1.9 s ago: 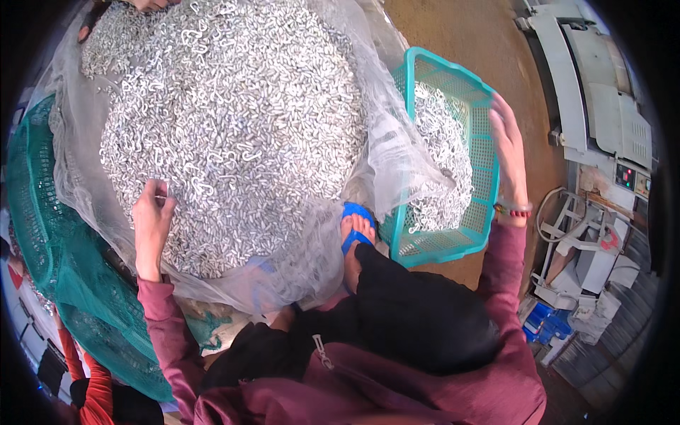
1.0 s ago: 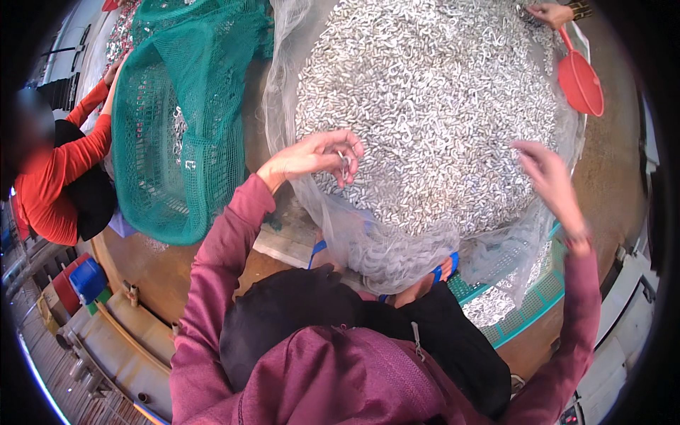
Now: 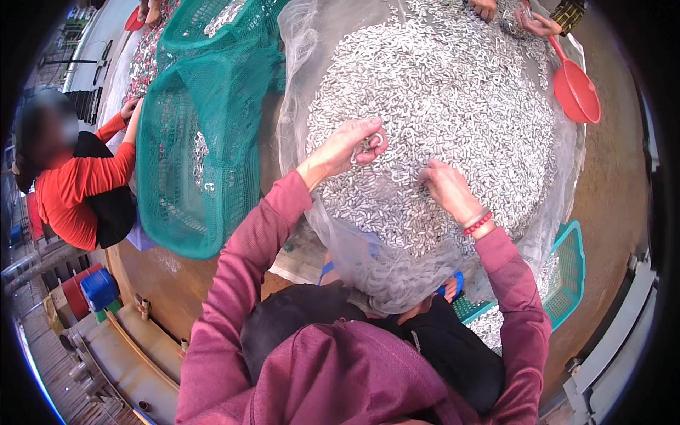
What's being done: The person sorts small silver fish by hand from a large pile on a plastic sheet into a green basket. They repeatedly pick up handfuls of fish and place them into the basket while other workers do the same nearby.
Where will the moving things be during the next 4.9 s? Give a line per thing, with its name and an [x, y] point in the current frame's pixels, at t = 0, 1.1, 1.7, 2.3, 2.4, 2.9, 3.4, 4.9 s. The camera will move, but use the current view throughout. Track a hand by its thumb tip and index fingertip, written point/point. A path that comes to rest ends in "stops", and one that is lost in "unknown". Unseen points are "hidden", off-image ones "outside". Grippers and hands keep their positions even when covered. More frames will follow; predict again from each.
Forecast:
handful of small silver hook-shaped pieces: [375, 140] [380, 157] [392, 179] [375, 148] [395, 154] [418, 144] [423, 174] [364, 187]
handful of small silver hook-shaped pieces: hidden hidden [451, 192] [463, 178] [458, 176] [475, 179] [491, 182] [449, 182]
left hand: [380, 125]/[376, 143] [379, 135]/[378, 155] [396, 185]/[397, 177] [392, 122]/[382, 137] [414, 139]/[412, 146] [418, 147]/[424, 153] [424, 176]/[422, 171] [401, 175]/[389, 184]
right hand: [429, 184]/[419, 171] [432, 185]/[427, 178] [457, 178]/[440, 157] [476, 160]/[462, 146] [472, 162]/[460, 145] [453, 181]/[457, 177] [474, 178]/[474, 177] [454, 174]/[443, 185]

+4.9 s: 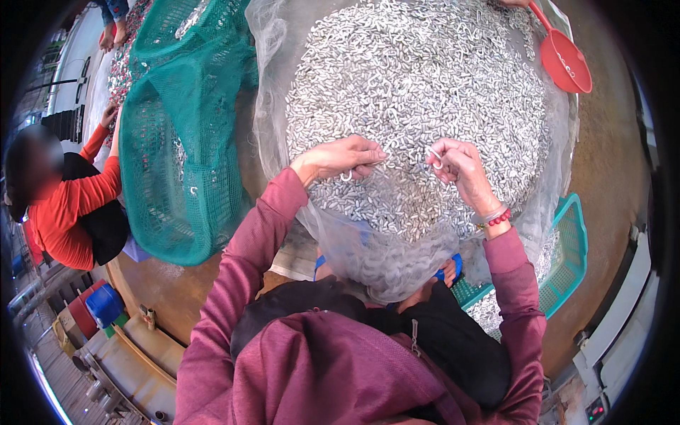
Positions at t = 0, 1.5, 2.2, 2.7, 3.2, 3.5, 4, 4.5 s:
handful of small silver hook-shaped pieces: [348, 173] hidden [381, 144] [386, 143] [391, 142] [357, 128] hidden hidden
handful of small silver hook-shaped pieces: [438, 160] [520, 208] hidden hidden hidden hidden hidden hidden
left hand: [387, 157]/[375, 168] [492, 138]/[494, 117] [388, 141]/[394, 148] [389, 106]/[378, 106] [394, 133]/[381, 137] [368, 110]/[375, 113] [368, 158]/[368, 157] [359, 156]/[358, 149]
right hand: [442, 152]/[431, 164] [515, 204]/[509, 191] [544, 292]/[542, 276] [428, 170]/[430, 162] [444, 225]/[442, 202] [416, 174]/[410, 137] [420, 212]/[412, 209] [451, 188]/[437, 150]

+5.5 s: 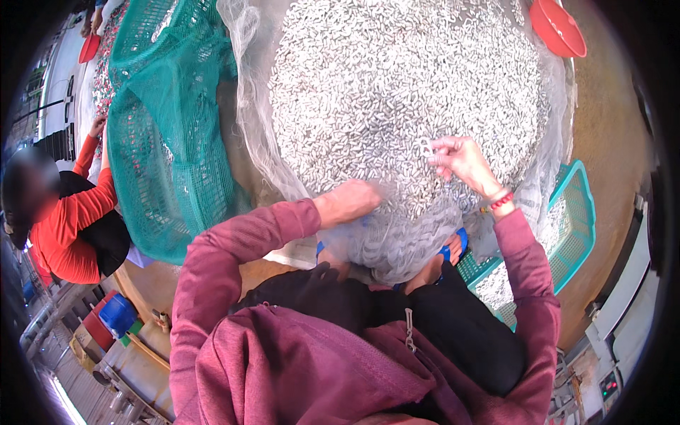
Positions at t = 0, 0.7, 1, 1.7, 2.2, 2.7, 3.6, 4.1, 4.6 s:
handful of small silver hook-shaped pieces: hidden [342, 94] [336, 96] [321, 100] [344, 95] [361, 92] [388, 123] hidden hidden
handful of small silver hook-shaped pieces: [429, 150] [468, 136] hidden hidden hidden [501, 151] [465, 134] hidden hidden
left hand: [366, 202]/[368, 199] [370, 104]/[369, 96] [339, 104]/[336, 96] [312, 76]/[323, 91] [383, 83]/[386, 73] [378, 110]/[377, 102] [397, 122]/[405, 124] [400, 147]/[396, 145] [387, 161]/[386, 160]
right hand: [433, 157]/[428, 151] [456, 111]/[464, 127] [378, 119]/[365, 115] [452, 118]/[457, 121] [418, 133]/[418, 133] [498, 128]/[497, 147] [459, 126]/[469, 132] [435, 101]/[433, 104] [420, 123]/[415, 123]

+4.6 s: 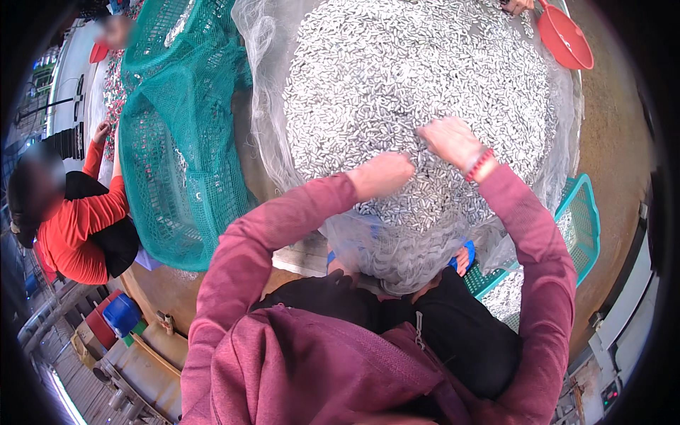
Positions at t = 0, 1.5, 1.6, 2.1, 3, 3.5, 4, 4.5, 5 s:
handful of small silver hook-shaped pieces: hidden [384, 112] [385, 112] [392, 109] [354, 109] hidden hidden hidden [353, 99]
handful of small silver hook-shaped pieces: hidden hidden hidden [470, 136] [452, 130] [443, 127] [450, 132] [457, 138] [465, 144]
left hand: [398, 174]/[397, 173] [396, 120]/[395, 111] [396, 105]/[398, 92] [418, 119]/[415, 111] [353, 87]/[368, 94] [388, 109]/[387, 108] [394, 89]/[393, 83] [383, 135]/[377, 131] [356, 95]/[378, 92]
right hand: [431, 137]/[426, 137] [430, 116]/[432, 122] [445, 104]/[448, 119] [447, 110]/[454, 125] [422, 125]/[422, 129] [442, 125]/[450, 132] [472, 129]/[455, 129] [452, 136]/[453, 131] [458, 130]/[465, 135]

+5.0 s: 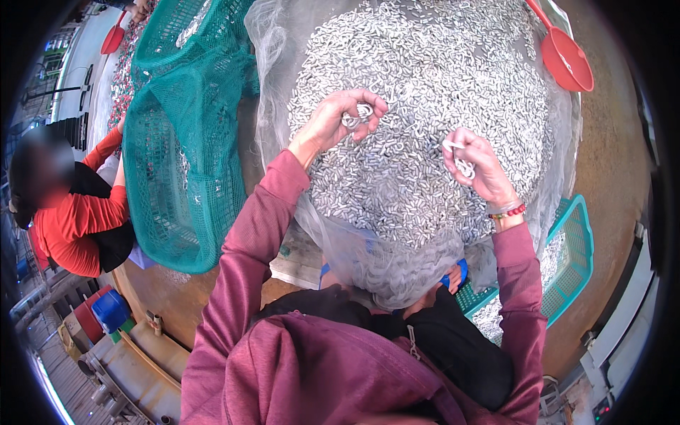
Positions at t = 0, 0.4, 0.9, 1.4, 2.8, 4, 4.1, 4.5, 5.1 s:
handful of small silver hook-shaped pieces: [357, 115] [352, 113] [346, 111] hidden [386, 104] [357, 108] hidden hidden hidden
handful of small silver hook-shaped pieces: [462, 164] [459, 163] [455, 162] hidden [495, 151] [440, 136] [444, 137] [460, 142] [463, 159]
left hand: [360, 111]/[381, 109] [393, 122]/[391, 115] [361, 88]/[366, 101] [385, 141]/[385, 140] [403, 86]/[407, 91] [374, 103]/[382, 103] [386, 129]/[390, 125] [389, 112]/[388, 109] [414, 90]/[409, 86]
right hand: [456, 150]/[463, 155] [419, 146]/[416, 145] [448, 141]/[454, 149] [437, 106]/[443, 113] [496, 138]/[484, 137] [428, 127]/[426, 126] [432, 127]/[434, 117] [448, 134]/[441, 135] [424, 152]/[422, 148]

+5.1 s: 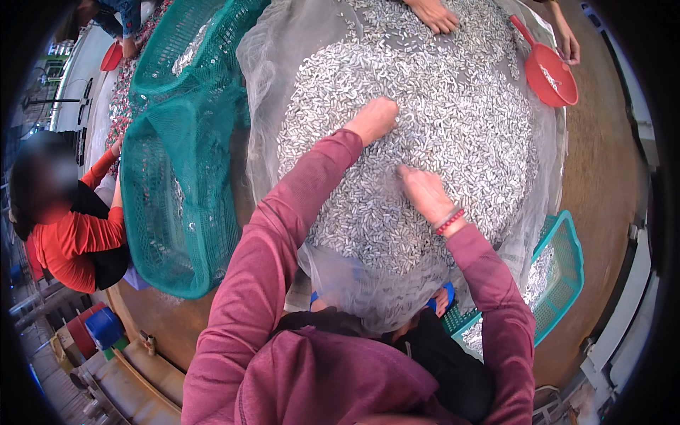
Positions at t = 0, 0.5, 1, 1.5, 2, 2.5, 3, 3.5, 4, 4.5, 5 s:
handful of small silver hook-shaped pieces: [443, 188] [445, 204] [436, 203] [428, 201] [416, 217] [516, 263] hidden hidden hidden hidden hidden
left hand: [399, 120]/[394, 116] [380, 158]/[379, 154] [339, 114]/[345, 134] [363, 115]/[356, 112] [399, 162]/[394, 153] [409, 131]/[423, 112] [372, 156]/[389, 140] [369, 179]/[380, 164] [350, 158]/[364, 123] [353, 173]/[361, 149] [363, 172]/[371, 166]
right hand: [409, 181]/[407, 177] [449, 174]/[452, 190] [385, 157]/[388, 152] [421, 189]/[417, 188] [444, 179]/[397, 180] [525, 238]/[515, 250] [540, 302]/[559, 296] [401, 153]/[393, 140] [419, 152]/[414, 133] [412, 194]/[398, 180] [390, 209]/[382, 201]

